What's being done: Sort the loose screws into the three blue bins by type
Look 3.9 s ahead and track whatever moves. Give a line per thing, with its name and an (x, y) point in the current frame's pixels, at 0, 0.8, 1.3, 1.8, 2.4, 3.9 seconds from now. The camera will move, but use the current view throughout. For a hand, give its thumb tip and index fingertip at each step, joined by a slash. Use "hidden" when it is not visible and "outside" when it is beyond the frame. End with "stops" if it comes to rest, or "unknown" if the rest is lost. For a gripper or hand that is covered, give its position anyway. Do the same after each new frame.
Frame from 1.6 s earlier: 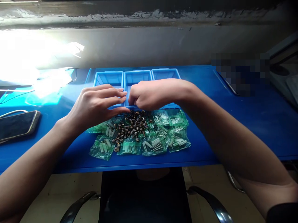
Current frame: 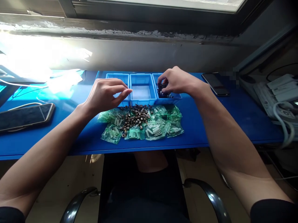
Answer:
bunch of black screws: (163, 89) (119, 107) (118, 110) (125, 109) stops
left hand: (131, 93)/(127, 97) (121, 83)/(113, 92) (122, 84)/(113, 92) (124, 86)/(115, 94) (131, 93)/(131, 91) (132, 94)/(129, 98)
right hand: (164, 92)/(158, 88) (128, 106)/(122, 112) (123, 113)/(124, 121) (119, 150)/(122, 150) (167, 98)/(157, 86) (155, 89)/(157, 86)

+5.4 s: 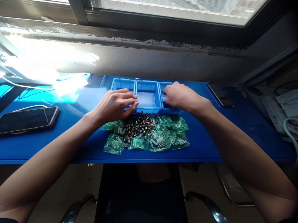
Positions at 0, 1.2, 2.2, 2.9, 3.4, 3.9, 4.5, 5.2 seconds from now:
right hand: (164, 99)/(165, 102) (154, 92)/(162, 107) (156, 99)/(160, 102) (145, 98)/(152, 108) (162, 93)/(167, 98) (161, 99)/(166, 109) (160, 105)/(166, 110) (158, 107)/(168, 105)

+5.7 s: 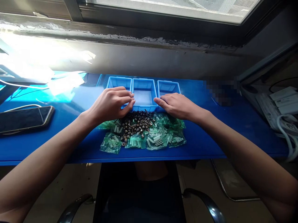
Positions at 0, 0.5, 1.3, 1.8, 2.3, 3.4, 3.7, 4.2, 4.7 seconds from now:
right hand: (152, 101)/(165, 109) (149, 99)/(169, 108) (149, 91)/(165, 104) (167, 79)/(188, 95) (160, 103)/(165, 105) (157, 99)/(174, 103) (162, 84)/(181, 94) (141, 109)/(149, 112) (153, 94)/(162, 106)

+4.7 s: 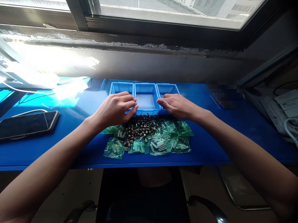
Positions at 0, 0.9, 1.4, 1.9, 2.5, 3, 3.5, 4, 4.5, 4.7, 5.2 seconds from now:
blue plastic bin: (169, 97) (170, 98) (170, 98) (171, 99) (174, 100) (174, 103) (172, 101) (174, 102) (173, 98) (173, 99) (170, 96)
right hand: (156, 100)/(165, 111) (148, 106)/(164, 116) (162, 100)/(172, 107) (160, 115)/(172, 117) (165, 101)/(178, 110) (152, 91)/(161, 101) (173, 107)/(169, 109) (164, 103)/(164, 105) (160, 116)/(164, 115) (162, 116)/(167, 119) (176, 92)/(189, 105)

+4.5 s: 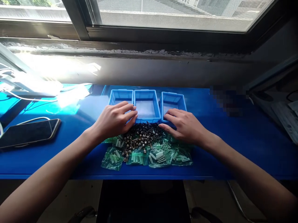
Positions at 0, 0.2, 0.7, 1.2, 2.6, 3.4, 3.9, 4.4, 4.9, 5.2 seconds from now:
left hand: (136, 116)/(136, 114) (136, 115)/(136, 115) (137, 117)/(136, 115) (138, 121)/(138, 114) (137, 122)/(141, 118) (117, 95)/(132, 104) (124, 115)/(135, 110) unknown
right hand: (160, 125)/(164, 123) (162, 124)/(167, 127) (176, 102)/(190, 115) (171, 118)/(168, 117) (165, 120)/(166, 118) (169, 116)/(159, 102) (210, 94)/(212, 77) (194, 113)/(191, 91) (163, 125)/(156, 114) (159, 124)/(155, 115)

